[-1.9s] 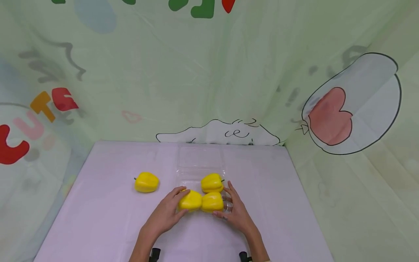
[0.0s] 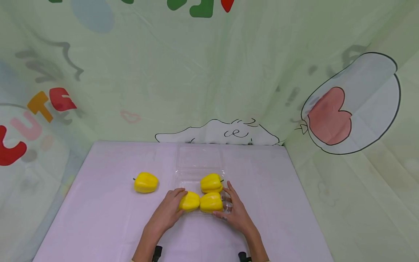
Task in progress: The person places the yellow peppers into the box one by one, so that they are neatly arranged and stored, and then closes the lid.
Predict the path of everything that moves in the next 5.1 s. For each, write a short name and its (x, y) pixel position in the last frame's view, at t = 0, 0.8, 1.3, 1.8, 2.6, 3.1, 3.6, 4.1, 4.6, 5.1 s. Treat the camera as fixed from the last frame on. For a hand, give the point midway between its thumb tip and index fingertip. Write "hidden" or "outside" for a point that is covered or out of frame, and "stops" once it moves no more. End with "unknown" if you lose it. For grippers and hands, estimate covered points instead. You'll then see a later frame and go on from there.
left hand: (196, 202) (195, 202) (196, 201) (193, 195) (157, 183) (156, 177) (157, 179) (156, 181) (156, 181) (162, 180)

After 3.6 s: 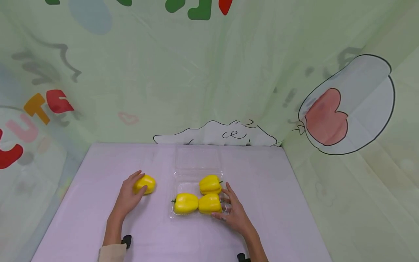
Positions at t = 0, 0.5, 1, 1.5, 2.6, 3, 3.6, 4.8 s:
yellow bell pepper: (145, 184) (146, 185) (146, 184) (152, 184) (181, 182) (186, 181) stops
left hand: (155, 180) (154, 182) (155, 182) (161, 182) (190, 182) (194, 182) stops

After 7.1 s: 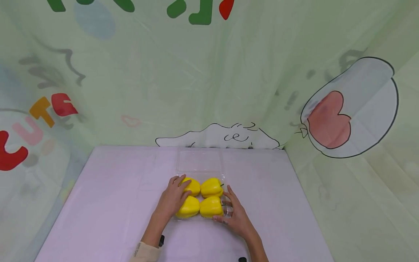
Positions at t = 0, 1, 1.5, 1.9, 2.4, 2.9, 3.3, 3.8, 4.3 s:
left hand: (201, 186) (183, 165) (186, 165) (186, 164) (186, 163) (185, 165) (184, 170) (183, 184) (182, 207)

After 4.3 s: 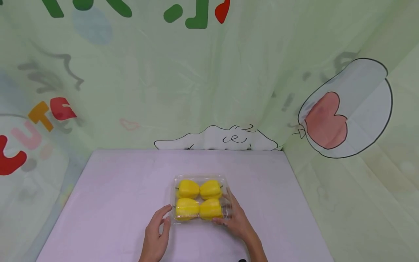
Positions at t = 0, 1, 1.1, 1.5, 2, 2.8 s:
left hand: (181, 209) (185, 221) stops
right hand: (229, 201) (229, 203) (229, 204) (234, 207) (235, 219) (236, 220)

